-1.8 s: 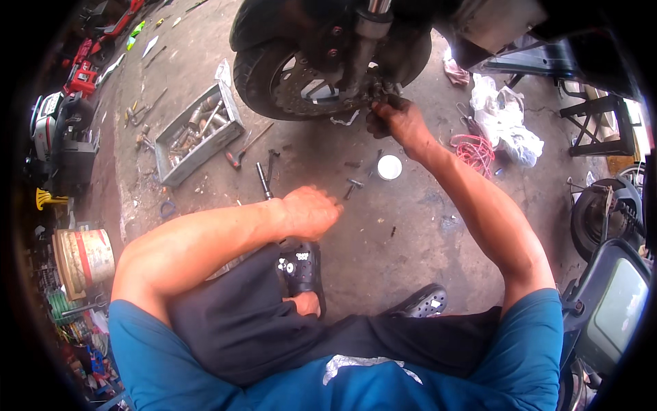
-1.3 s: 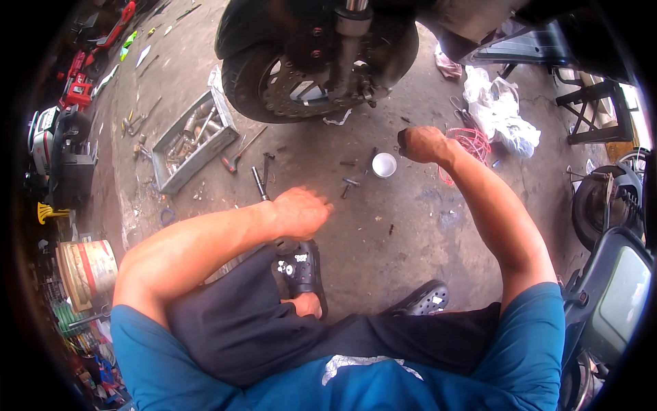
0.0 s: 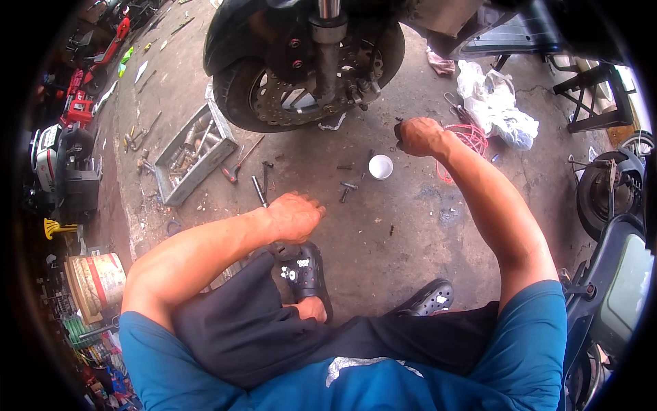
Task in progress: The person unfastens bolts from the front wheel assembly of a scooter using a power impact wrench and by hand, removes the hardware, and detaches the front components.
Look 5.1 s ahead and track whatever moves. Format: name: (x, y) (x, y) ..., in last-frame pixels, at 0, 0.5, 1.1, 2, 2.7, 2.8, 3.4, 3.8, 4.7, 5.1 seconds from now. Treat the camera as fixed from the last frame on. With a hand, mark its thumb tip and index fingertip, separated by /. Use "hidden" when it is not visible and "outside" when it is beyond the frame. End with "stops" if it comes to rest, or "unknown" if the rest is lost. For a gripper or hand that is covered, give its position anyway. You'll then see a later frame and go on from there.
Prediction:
right hand: (404, 144)/(407, 140) (405, 145)/(408, 140) (404, 145)/(408, 141) (403, 145)/(404, 142) (395, 144)/(394, 136) (379, 134)/(376, 116) (362, 132)/(359, 98) (362, 128)/(359, 92) (367, 119)/(364, 88) (363, 122)/(360, 94)

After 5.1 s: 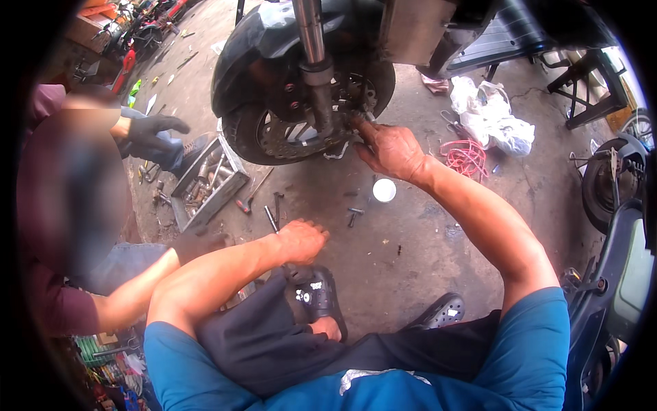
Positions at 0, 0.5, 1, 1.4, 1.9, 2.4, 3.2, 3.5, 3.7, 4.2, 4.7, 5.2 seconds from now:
left hand: (313, 248)/(319, 239) (314, 251)/(323, 239) (365, 274)/(382, 257) (353, 280)/(368, 266) (336, 266)/(348, 253) (355, 210)/(366, 184) (333, 0)/outside outside outside outside outside (285, 1)/outside
right hand: (362, 150)/(358, 124) (360, 157)/(356, 133) (378, 132)/(377, 123) (398, 140)/(401, 135) (407, 167)/(409, 162) (405, 95)/(404, 87) (393, 58)/(385, 62) (390, 57)/(382, 60) (389, 57)/(381, 59) (407, 104)/(413, 109) (408, 136)/(415, 134) (473, 178)/(476, 174)

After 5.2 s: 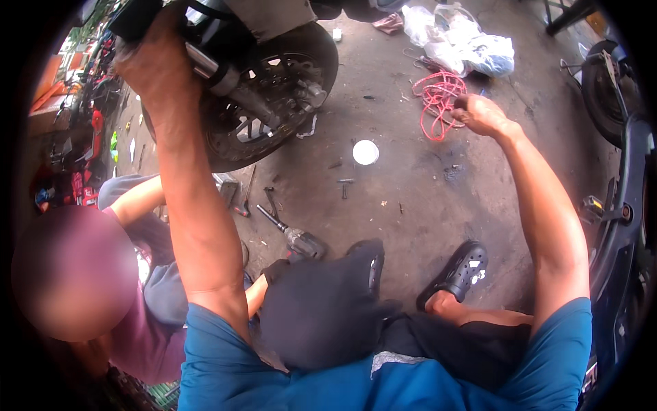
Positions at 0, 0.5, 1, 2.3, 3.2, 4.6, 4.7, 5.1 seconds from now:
left hand: (168, 32)/(176, 4) (329, 175)/(322, 167) (355, 184)/(354, 173) (380, 239)/(373, 238) (381, 238)/(376, 236) (318, 127)/(293, 94) (256, 66)/(235, 39) outside
right hand: (456, 113)/(458, 108) (513, 125)/(516, 119) (494, 147)/(496, 138) (477, 122)/(478, 113) (476, 125)/(477, 116) (472, 123)/(475, 116) (475, 122)/(478, 115) (471, 126)/(473, 117)

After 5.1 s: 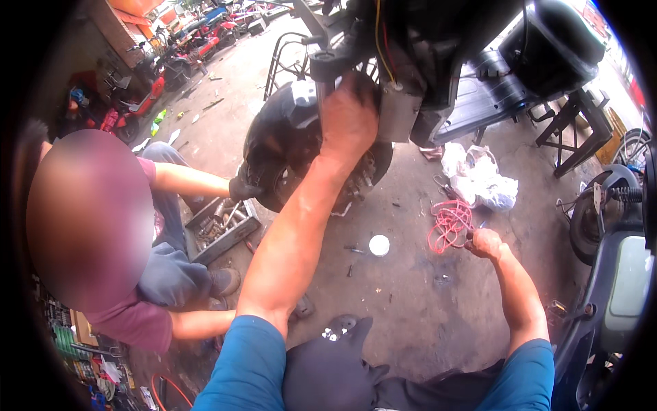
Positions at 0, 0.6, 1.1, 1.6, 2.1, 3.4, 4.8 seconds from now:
left hand: (371, 89)/(371, 88) (375, 94)/(376, 93) (374, 94)/(373, 95) (365, 86)/(362, 76) (365, 85)/(360, 73) (379, 368)/(380, 353) (370, 359)/(378, 333)

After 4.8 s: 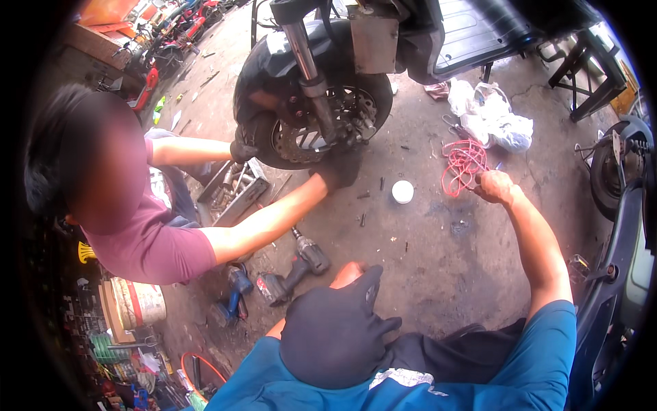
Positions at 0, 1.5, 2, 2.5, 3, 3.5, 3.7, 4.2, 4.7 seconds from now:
grey cordless impact wrench: (301, 267) (307, 277) (341, 257) (321, 254) (345, 251) (357, 234) (363, 231) stops
left hand: (379, 321)/(385, 292) (308, 289)/(303, 269) (348, 266)/(339, 243) (342, 262)/(337, 255) (357, 255)/(356, 244) (359, 248)/(352, 217) (367, 244)/(360, 216) (371, 241)/(363, 220) (377, 241)/(366, 217)
right hand: (477, 190)/(483, 185) (406, 205)/(410, 198) (357, 183)/(349, 193) (352, 183)/(344, 189) (345, 168)/(335, 177) (354, 164)/(346, 174) (358, 163)/(352, 172) stops

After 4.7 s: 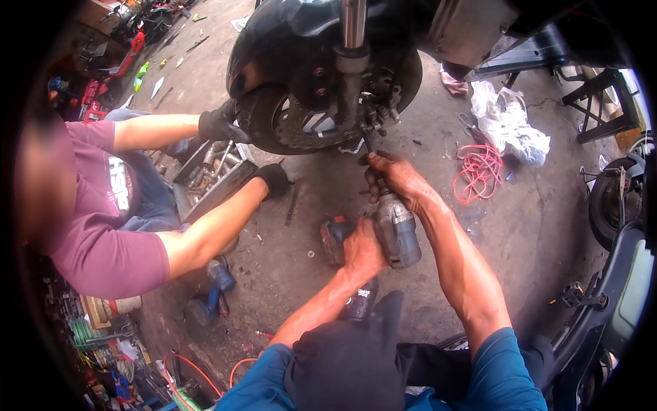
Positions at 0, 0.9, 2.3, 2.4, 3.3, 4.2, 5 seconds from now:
grey cordless impact wrench: (380, 236) (382, 242) (255, 298) (255, 298) (255, 298) (255, 298) hidden
left hand: (380, 244)/(371, 217) (389, 245)/(375, 220) (303, 269)/(296, 246) (350, 238)/(349, 208) (495, 218)/(495, 215) (431, 208)/(434, 203) (493, 191)/(511, 175)
right hand: (371, 153)/(363, 165) (368, 164)/(367, 170) (495, 187)/(501, 182) (493, 182)/(501, 179) (518, 193)/(513, 180) (484, 174)/(493, 169) (491, 191)/(497, 184)

